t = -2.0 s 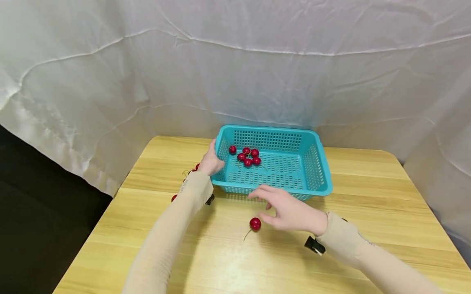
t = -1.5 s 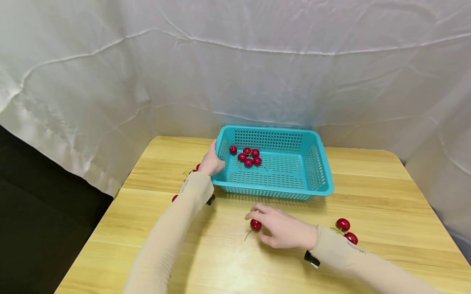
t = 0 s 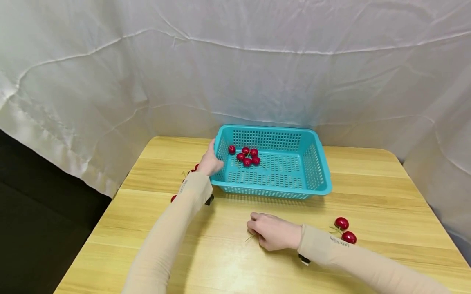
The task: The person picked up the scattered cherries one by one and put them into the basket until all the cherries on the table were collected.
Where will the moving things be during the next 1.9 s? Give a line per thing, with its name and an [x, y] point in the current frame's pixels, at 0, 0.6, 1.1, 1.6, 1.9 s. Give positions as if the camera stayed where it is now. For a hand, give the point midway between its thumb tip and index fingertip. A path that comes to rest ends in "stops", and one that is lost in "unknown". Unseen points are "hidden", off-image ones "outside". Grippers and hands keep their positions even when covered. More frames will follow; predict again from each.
red cherry with stem: hidden hidden [265, 224] [271, 196] [271, 173]
right hand: [260, 235] [263, 234] [265, 228] [266, 200] [265, 181]

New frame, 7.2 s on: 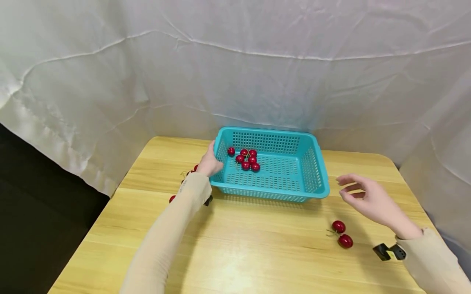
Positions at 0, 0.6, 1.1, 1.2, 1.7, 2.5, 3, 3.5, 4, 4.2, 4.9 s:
red cherry with stem: [339, 227] [339, 227] [339, 227] [339, 227] [339, 227] [339, 223] [341, 220] [344, 218] [347, 213] [349, 211] [355, 192]
right hand: [339, 188] [351, 208] [342, 222] [340, 224] [336, 226] [335, 226] [337, 225] [339, 224] [342, 219] [344, 217] [347, 196]

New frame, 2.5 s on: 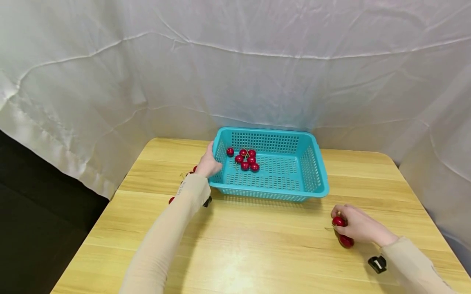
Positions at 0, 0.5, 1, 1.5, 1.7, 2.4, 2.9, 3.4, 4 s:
red cherry with stem: [339, 222] [341, 219] [344, 217] [347, 212] [349, 210] [354, 190] [333, 172] [305, 155] [280, 137]
right hand: [335, 225] [337, 224] [339, 223] [342, 218] [344, 216] [347, 195] [328, 178] [299, 161] [275, 142]

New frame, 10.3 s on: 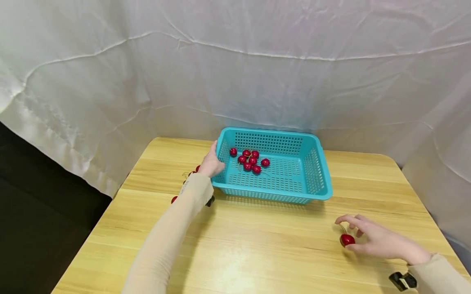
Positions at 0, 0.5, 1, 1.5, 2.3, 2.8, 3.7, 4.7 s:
red cherry with stem: [347, 240] [347, 240] [347, 241] [344, 238] [347, 231] [351, 221] [352, 186] [294, 138]
right hand: [342, 236] [339, 244] [342, 244] [343, 242] [345, 237] [349, 227] [343, 190] [287, 144]

